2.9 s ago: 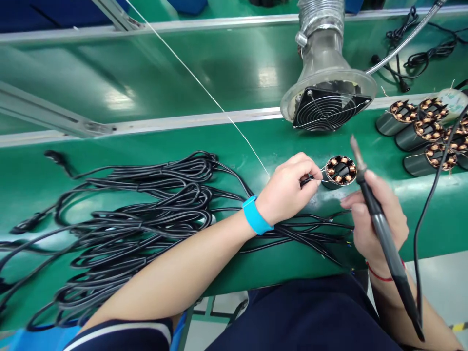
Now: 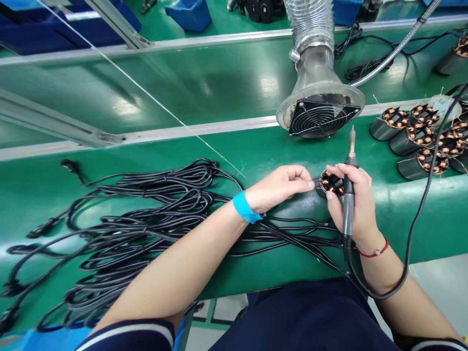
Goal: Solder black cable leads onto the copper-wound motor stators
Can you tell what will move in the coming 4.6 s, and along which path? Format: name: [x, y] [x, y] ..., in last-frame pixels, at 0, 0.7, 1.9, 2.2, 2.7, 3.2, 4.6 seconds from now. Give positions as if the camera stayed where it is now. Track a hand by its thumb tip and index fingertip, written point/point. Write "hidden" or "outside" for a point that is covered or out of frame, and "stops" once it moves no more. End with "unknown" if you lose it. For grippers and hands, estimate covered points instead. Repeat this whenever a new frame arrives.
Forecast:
soldering iron: [350, 193] [346, 194] [396, 203] [447, 185] [379, 192] [344, 195] [353, 186]
copper-wound motor stator: [331, 182] [329, 182] [267, 148] stops
copper-wound motor stator: [420, 165] [420, 165] [420, 165] [420, 165] [363, 176] [328, 190] [337, 183]
black power cable: [168, 179] [168, 177] [150, 179] [159, 177] stops
left hand: [322, 188]/[311, 189] [325, 198]/[321, 208] [249, 132]/[252, 144] [319, 213]/[313, 219] [305, 182]/[308, 179] [312, 184]/[307, 192] [329, 214]/[326, 215]
right hand: [329, 193]/[335, 169] [327, 187]/[330, 173] [383, 187]/[380, 169] [423, 181]/[435, 165] [356, 195]/[364, 177] [327, 205]/[327, 173] [330, 191]/[342, 162]

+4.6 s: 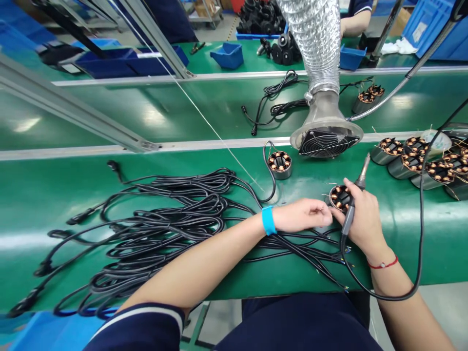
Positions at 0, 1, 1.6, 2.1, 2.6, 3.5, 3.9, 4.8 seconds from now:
soldering iron: [353, 203] [369, 208] [368, 212] [368, 210] [365, 214] [380, 232] [380, 229] [376, 232]
black power cable: [183, 199] [176, 196] [181, 195] [179, 195] [180, 194] [198, 194] [203, 194] [206, 194]
solder wire: [216, 132] [231, 129] [236, 125] [236, 115] [226, 122] [249, 130] [253, 137] [254, 140]
left hand: [331, 226]/[328, 228] [328, 211]/[324, 213] [325, 185]/[317, 197] [326, 198]/[318, 205] [334, 218]/[325, 220] [319, 188]/[320, 196] [319, 187]/[319, 195] [319, 186]/[322, 191]
right hand: [332, 206]/[344, 181] [339, 206]/[354, 183] [337, 205]/[356, 184] [336, 206]/[360, 185] [336, 213]/[351, 192] [361, 222]/[359, 208] [362, 219]/[358, 207] [356, 222]/[354, 209]

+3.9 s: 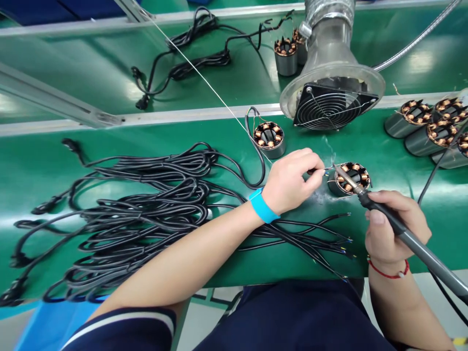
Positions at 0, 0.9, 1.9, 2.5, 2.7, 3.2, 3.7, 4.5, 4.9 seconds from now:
soldering iron: [399, 227] [393, 230] [383, 211] [369, 189] [367, 189] [371, 187] [371, 186] [404, 247] [396, 252]
black power cable: [157, 181] [163, 181] [161, 180] [149, 175] [146, 175] [138, 178] [141, 178] [154, 182] [159, 183]
solder wire: [216, 93] [219, 98] [216, 95] [203, 80] [201, 82] [186, 66] [195, 71] [214, 94] [219, 100]
left hand: [319, 169]/[319, 179] [318, 167]/[322, 174] [320, 166]/[322, 173] [321, 167]/[323, 173] [321, 170]/[326, 176] [327, 179]/[331, 185] [316, 175]/[318, 181] [315, 179]/[316, 187] [314, 178]/[315, 187]
right hand: [373, 212]/[369, 196] [365, 214]/[364, 199] [357, 201]/[385, 174] [340, 183]/[358, 154] [338, 185]/[362, 156] [337, 186]/[362, 156] [338, 185]/[359, 154] [376, 227]/[380, 209] [365, 228]/[359, 217]

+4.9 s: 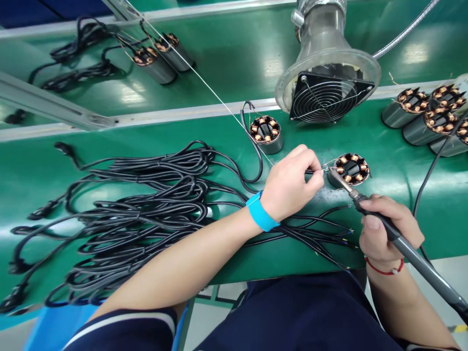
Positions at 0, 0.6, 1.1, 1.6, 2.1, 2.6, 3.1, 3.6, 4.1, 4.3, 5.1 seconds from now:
soldering iron: [396, 237] [391, 238] [388, 238] [397, 237] [399, 249] [363, 217] [388, 233] [361, 219] [410, 239] [388, 203] [371, 194]
black power cable: [154, 178] [156, 179] [157, 178] [157, 178] [151, 181] [147, 183] [142, 183] [141, 185] [136, 184] [130, 183] [130, 180]
solder wire: [211, 90] [212, 94] [212, 94] [212, 92] [207, 85] [199, 83] [192, 76] [193, 79] [188, 70] [185, 82] [212, 68]
left hand: [312, 170]/[313, 179] [312, 168]/[313, 177] [313, 168]/[314, 177] [312, 167]/[313, 176] [313, 166]/[315, 175] [317, 167]/[319, 174] [314, 168]/[319, 172] [316, 167]/[321, 172] [318, 167]/[321, 173] [322, 170]/[323, 176] [329, 177]/[335, 178]
right hand: [365, 216]/[359, 205] [362, 217]/[356, 208] [360, 218]/[355, 208] [372, 224]/[365, 211] [375, 236]/[361, 228] [330, 201]/[328, 193] [358, 216]/[352, 209] [328, 200]/[325, 192] [389, 222]/[386, 206] [356, 177]/[364, 151] [337, 180]/[347, 151]

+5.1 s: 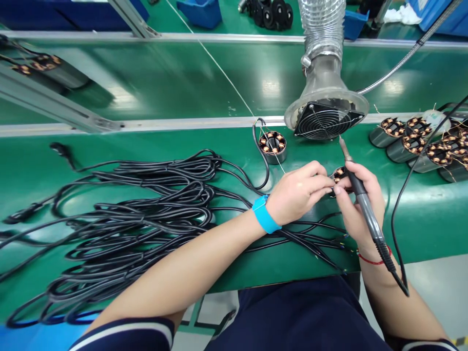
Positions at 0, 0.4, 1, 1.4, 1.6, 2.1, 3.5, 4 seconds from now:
soldering iron: [363, 200] [360, 204] [388, 220] [383, 248] [381, 248] [379, 248] [360, 183] [359, 190]
copper-wound motor stator: [341, 179] [339, 182] [345, 181] [345, 181] [345, 181] [345, 181] [338, 183] [338, 193]
black power cable: [159, 182] [161, 183] [174, 183] [181, 184] [183, 184] [185, 185] [162, 183] [174, 182]
solder wire: [241, 97] [234, 98] [241, 104] [244, 114] [246, 116] [247, 122] [209, 83] [209, 83]
left hand: [328, 186]/[333, 187] [317, 182]/[322, 188] [319, 184]/[325, 191] [319, 184]/[325, 190] [320, 184]/[325, 190] [321, 183]/[326, 190] [323, 180]/[317, 188] [329, 182]/[321, 187]
right hand: [335, 188]/[344, 165] [337, 200]/[337, 175] [365, 208]/[375, 186] [358, 235]/[359, 223] [353, 233]/[356, 221] [353, 233]/[356, 222] [343, 178]/[339, 156] [341, 188]/[343, 162]

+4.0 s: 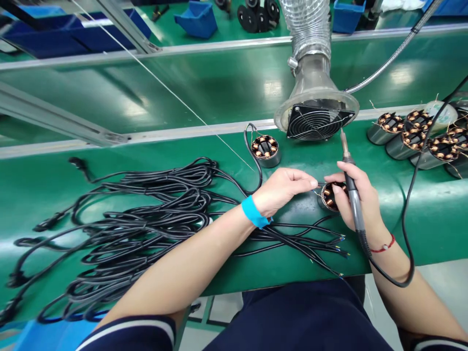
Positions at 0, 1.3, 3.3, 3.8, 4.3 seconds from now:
soldering iron: [352, 192] [371, 186] hidden hidden [352, 188]
copper-wound motor stator: [265, 150] [265, 150] [256, 45] [225, 38] outside
copper-wound motor stator: [333, 195] [326, 193] [256, 64] [235, 69] [156, 30]
black power cable: [167, 178] [167, 178] [193, 132] outside [32, 3]
black power cable: [163, 192] [105, 200] [186, 138] outside [8, 9]
left hand: [321, 184]/[314, 189] [295, 174]/[292, 183] [187, 170]/[184, 154] outside [261, 191]/[259, 197]
right hand: [335, 190]/[335, 164] [347, 185]/[359, 160] unknown

